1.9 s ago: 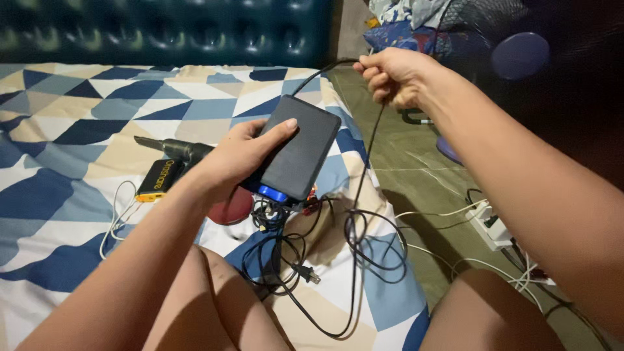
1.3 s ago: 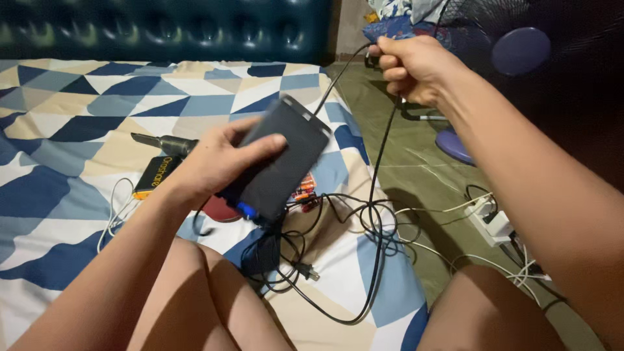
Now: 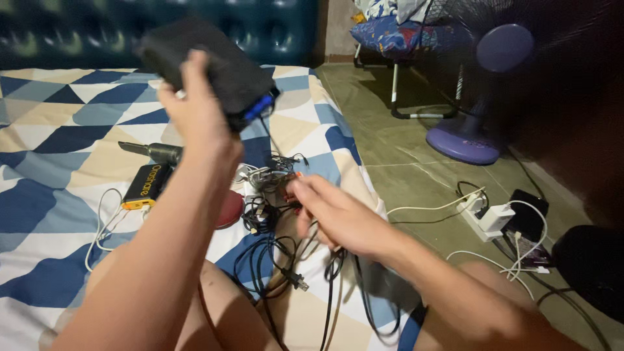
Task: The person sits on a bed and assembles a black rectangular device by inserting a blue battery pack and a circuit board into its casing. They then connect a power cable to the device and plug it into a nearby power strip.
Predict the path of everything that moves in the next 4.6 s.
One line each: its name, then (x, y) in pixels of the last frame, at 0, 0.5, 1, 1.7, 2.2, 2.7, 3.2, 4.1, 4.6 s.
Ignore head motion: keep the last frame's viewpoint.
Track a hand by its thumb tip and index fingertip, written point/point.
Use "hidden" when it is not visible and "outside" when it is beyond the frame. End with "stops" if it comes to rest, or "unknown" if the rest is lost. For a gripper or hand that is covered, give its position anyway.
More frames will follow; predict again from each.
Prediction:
black rectangular device with blue battery: (215, 73) (291, 75) (285, 54) (112, 40) (99, 57) (285, 165) (227, 122) (260, 160) (220, 108)
black power cable: (333, 265) (333, 251) (340, 230) (381, 232) (352, 226) (325, 193) (343, 203) (327, 209) (309, 226)
left hand: (195, 52)/(181, 60) (289, 77)/(258, 63) (297, 73)/(275, 50) (123, 27)/(54, 26) (86, 31)/(107, 65) (268, 202)/(306, 122) (220, 153)/(268, 125) (267, 151)/(262, 159) (177, 68)/(238, 104)
right hand: (306, 182)/(295, 193) (323, 95)/(293, 139) (330, 120)/(297, 149) (436, 134)/(423, 149) (446, 109)/(439, 124) outside/(357, 6) (376, 9)/(379, 20) (335, 20)/(328, 29) (286, 160)/(272, 167)

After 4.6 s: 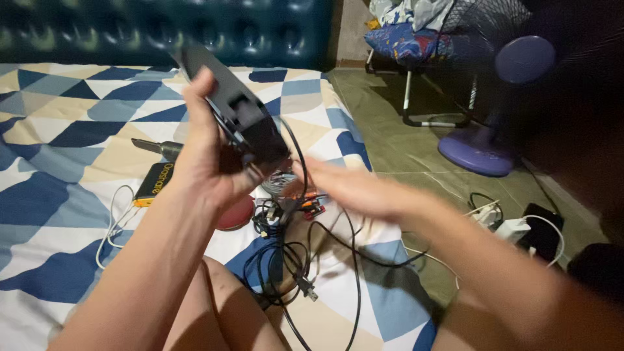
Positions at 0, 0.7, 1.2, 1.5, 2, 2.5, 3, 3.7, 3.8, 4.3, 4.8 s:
black rectangular device with blue battery: (237, 112) (289, 184) (309, 202) (287, 167) (289, 158) (246, 132) (241, 155) (276, 177) (274, 160) (99, 21) (238, 156)
black power cable: (322, 234) (347, 249) (373, 273) (353, 254) (349, 261) (306, 251) (326, 224) (334, 215) (336, 214) (319, 257) (364, 196)
left hand: (197, 71)/(254, 108) (293, 182)/(293, 179) (315, 228)/(306, 165) (304, 168)/(292, 161) (304, 158)/(293, 155) (197, 97)/(250, 128) (215, 102)/(278, 147) (299, 172)/(264, 204) (295, 157)/(260, 182) outside/(160, 14) (239, 110)/(256, 168)
right hand: (302, 167)/(285, 173) (338, 111)/(359, 129) (326, 80)/(334, 103) (324, 101)/(317, 108) (324, 106)/(307, 102) (333, 229)/(316, 239) (366, 149)/(391, 163) (317, 103)/(321, 122) (312, 101)/(307, 111) (316, 212)/(322, 248) (336, 77)/(364, 90)

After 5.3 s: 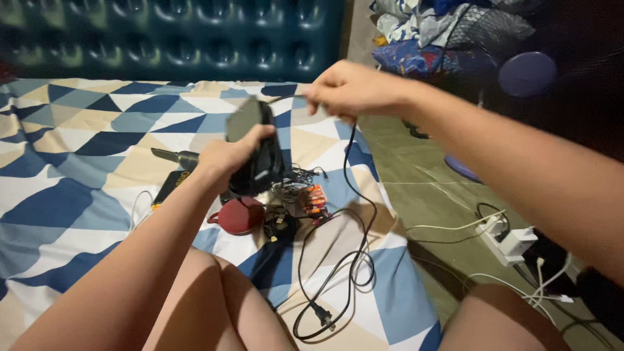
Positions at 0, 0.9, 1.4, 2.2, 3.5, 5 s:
black rectangular device with blue battery: (255, 148) (269, 175) (284, 180) (244, 181) (259, 203) (344, 177)
black power cable: (359, 195) (339, 154) (358, 175) (333, 128) (292, 162) (349, 170)
left hand: (271, 132)/(251, 160) (265, 129)/(302, 174) (292, 159)/(282, 193) (245, 146)/(268, 192) (272, 172)/(274, 212) (319, 164)/(345, 169)
right hand: (305, 93)/(315, 117) (349, 144)/(371, 151) (331, 109)/(341, 124) (364, 91)/(376, 110) (357, 97)/(374, 112) (362, 186)/(388, 185)

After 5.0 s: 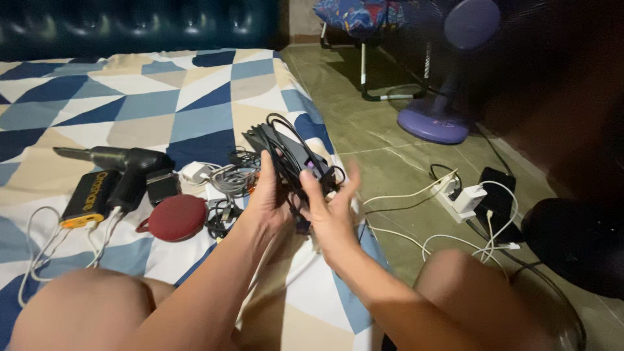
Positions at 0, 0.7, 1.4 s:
black rectangular device with blue battery: (293, 166) (307, 178) (305, 190)
black power cable: (297, 156) (309, 167) (307, 194)
left hand: (266, 150)/(297, 151) (281, 169)/(282, 186) (277, 259)/(270, 247)
right hand: (316, 172)/(346, 165) (294, 213)/(315, 179) (386, 184)/(361, 182)

